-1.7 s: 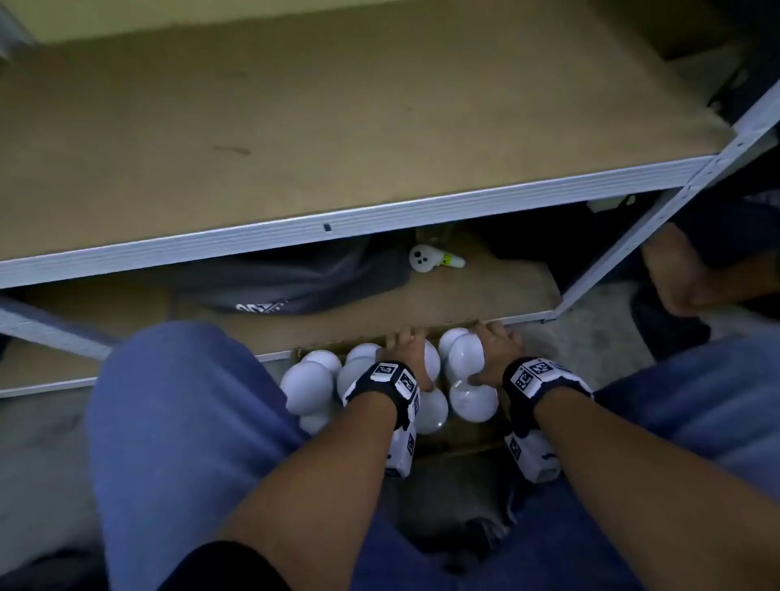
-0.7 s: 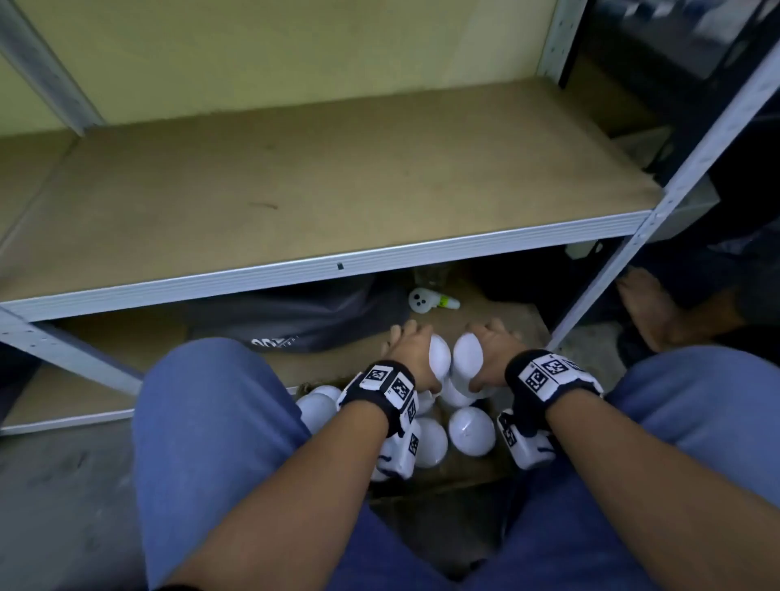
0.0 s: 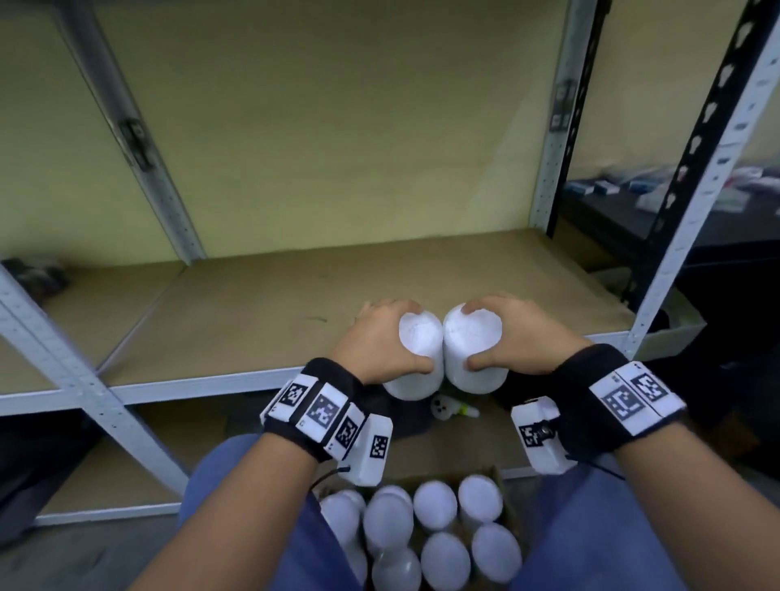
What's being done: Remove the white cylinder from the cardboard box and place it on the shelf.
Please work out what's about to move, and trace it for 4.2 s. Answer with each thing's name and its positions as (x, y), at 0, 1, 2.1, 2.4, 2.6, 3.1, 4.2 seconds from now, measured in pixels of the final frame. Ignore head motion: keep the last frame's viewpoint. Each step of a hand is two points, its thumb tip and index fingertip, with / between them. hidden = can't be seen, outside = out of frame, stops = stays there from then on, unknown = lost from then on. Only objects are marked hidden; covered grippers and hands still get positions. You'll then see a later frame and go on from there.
white cylinder: (416, 353) (362, 319) (407, 269) (418, 254) (422, 244) (428, 231) (420, 235)
white cylinder: (473, 347) (409, 313) (444, 266) (450, 250) (452, 242) (454, 228) (458, 231)
left hand: (430, 362)/(422, 309) (364, 321)/(363, 298) (399, 263)/(408, 255) (407, 246)/(417, 239) (413, 236)/(421, 231) (418, 222)/(427, 217) (372, 345)/(370, 323)
right hand: (464, 364)/(462, 311) (409, 314)/(405, 299) (451, 263)/(447, 257) (458, 245)/(453, 241) (459, 237)/(455, 232) (462, 220)/(458, 218) (406, 339)/(404, 318)

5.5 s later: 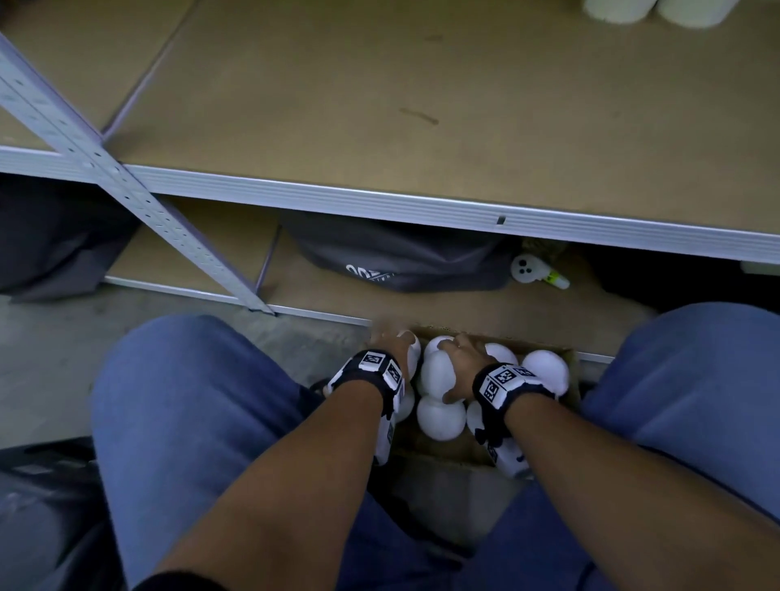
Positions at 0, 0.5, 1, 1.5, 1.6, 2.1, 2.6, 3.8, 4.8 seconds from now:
white cylinder: (407, 357) (400, 361) (411, 338) (432, 280) (450, 253) (515, 119) (517, 126) outside outside
white cylinder: (440, 373) (436, 373) (448, 347) (519, 292) (559, 264) (627, 125) (633, 131) outside outside
left hand: (402, 385)/(406, 340) (401, 394)/(405, 343) (420, 368)/(414, 309) (444, 312)/(451, 206) (463, 281)/(471, 164) (537, 142)/(529, 61) (536, 134)/(528, 82) outside outside
right hand: (442, 401)/(440, 345) (434, 408)/(431, 348) (443, 383)/(442, 321) (507, 334)/(495, 219) (535, 310)/(525, 176) (584, 155)/(604, 85) (609, 137)/(623, 85) outside outside

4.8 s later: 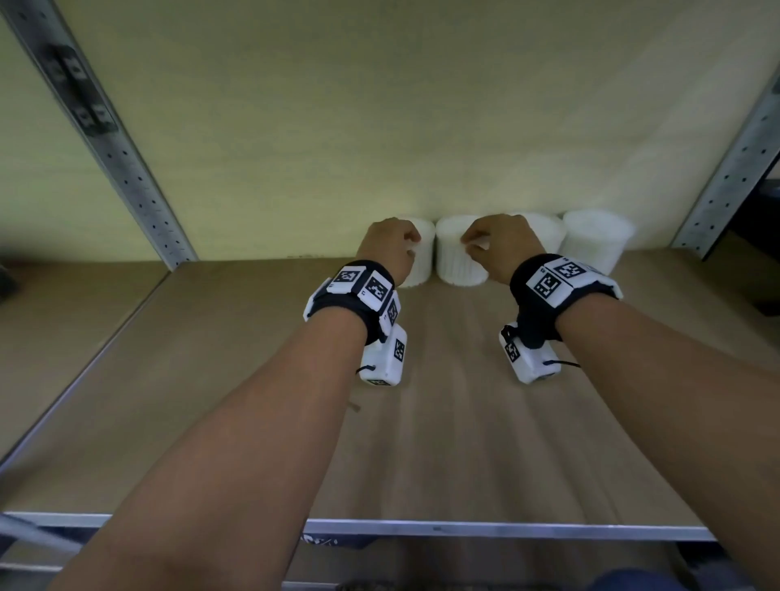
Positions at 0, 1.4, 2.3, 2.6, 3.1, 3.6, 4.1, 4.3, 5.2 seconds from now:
white cylinder: outside outside outside outside outside outside outside (428, 538) (433, 546)
white cylinder: outside outside outside outside outside outside outside (551, 567) (550, 558)
left hand: (408, 246)/(415, 236) outside outside outside outside outside/(518, 574) (471, 590)/(449, 425) (463, 536)/(441, 404) (458, 515)/(446, 447)
right hand: (473, 244)/(467, 238) outside outside outside outside outside/(546, 587) outside/(505, 441) (499, 538)/(487, 415) (518, 510)/(513, 434)

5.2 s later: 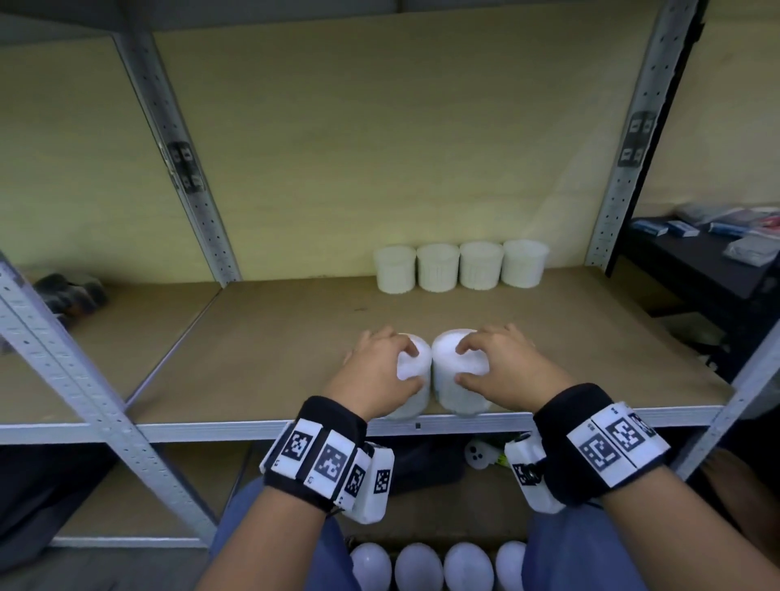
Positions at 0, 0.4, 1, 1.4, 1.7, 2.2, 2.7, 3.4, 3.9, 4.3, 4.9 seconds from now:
white cylinder: (409, 375) (405, 373) (377, 352) (345, 329) (327, 313) (316, 291) (323, 277) (325, 269) (319, 274) stops
white cylinder: (461, 370) (460, 370) (424, 345) (386, 322) (367, 306) (348, 284) (352, 274) (360, 271) stops
left hand: (424, 377)/(418, 351) (401, 372)/(416, 358) (367, 348)/(382, 334) (333, 323)/(347, 311) (316, 306)/(328, 297) (303, 280)/(313, 275) (313, 267)/(323, 259) (344, 277)/(329, 266) (350, 323)/(348, 301) (378, 426)/(375, 397) (387, 558)/(382, 532)
right hand: (455, 374)/(455, 346) (467, 373)/(459, 359) (429, 346)/(424, 337) (390, 320)/(386, 313) (369, 301)/(365, 296) (349, 276)/(346, 273) (359, 263)/(352, 260) (365, 269)/(363, 258) (395, 318)/(391, 301) (412, 412)/(409, 390) (416, 541)/(414, 518)

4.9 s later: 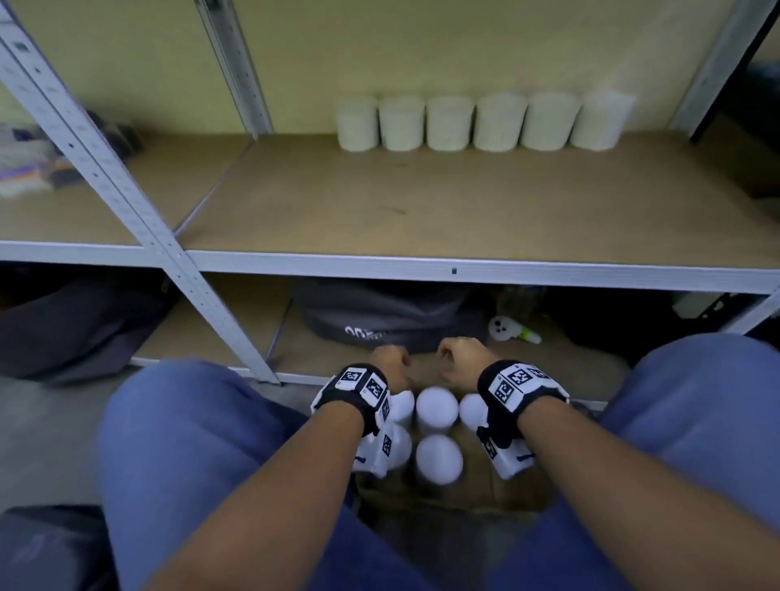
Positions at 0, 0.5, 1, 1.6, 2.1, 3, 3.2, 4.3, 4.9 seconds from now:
white cylinder: (397, 447) (398, 440) (398, 446) (409, 422) (435, 329) (473, 195) (474, 199) (506, 188) (568, 155)
white cylinder: (439, 459) (434, 452) (431, 459) (446, 428) (481, 336) (533, 196) (533, 197) (563, 193) (613, 156)
left hand: (414, 382)/(409, 365) (397, 458)/(394, 422) (399, 464)/(402, 436) (417, 441)/(411, 396) (439, 352)/(443, 301) (491, 211)/(481, 169) (492, 212)/(482, 172) (508, 184)/(519, 171) (562, 146)/(575, 136)
right hand: (441, 372)/(440, 357) (431, 456)/(433, 427) (413, 485)/(429, 448) (439, 454)/(439, 407) (473, 363)/(464, 308) (512, 217)/(517, 182) (513, 215)/(518, 183) (566, 188)/(558, 183) (621, 146)/(618, 142)

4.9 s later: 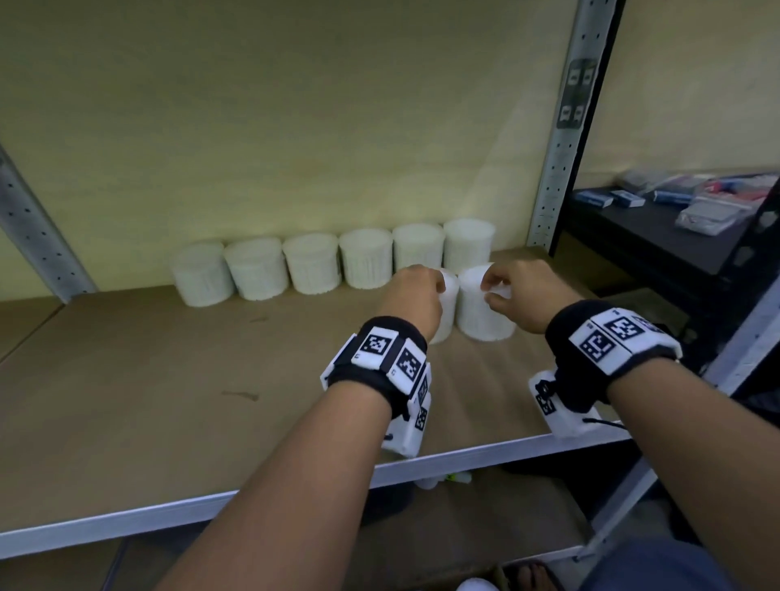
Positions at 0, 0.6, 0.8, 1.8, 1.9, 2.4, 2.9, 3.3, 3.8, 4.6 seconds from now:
white cylinder: (439, 305) (442, 279) (443, 279) (428, 283) stops
white cylinder: (484, 302) (482, 274) stops
white cylinder: outside outside outside outside outside outside outside outside (398, 584) (317, 454)
white cylinder: (477, 585) (477, 585) (477, 585) (477, 585) (477, 585) outside outside outside (454, 550) (417, 404)
left hand: (429, 296)/(441, 282) (434, 270)/(443, 258) (440, 272)/(441, 257) (469, 539)/(455, 499) (462, 565)/(449, 525) outside/(421, 574) outside/(434, 586) outside/(430, 586) outside/(403, 546) (336, 489)/(325, 422)
right hand: (488, 292)/(485, 285) (485, 262)/(482, 257) (485, 268)/(483, 255) (506, 540)/(503, 510) (503, 566)/(501, 537) outside/(465, 580) outside outside/(458, 584) outside/(418, 524) (383, 460)/(375, 395)

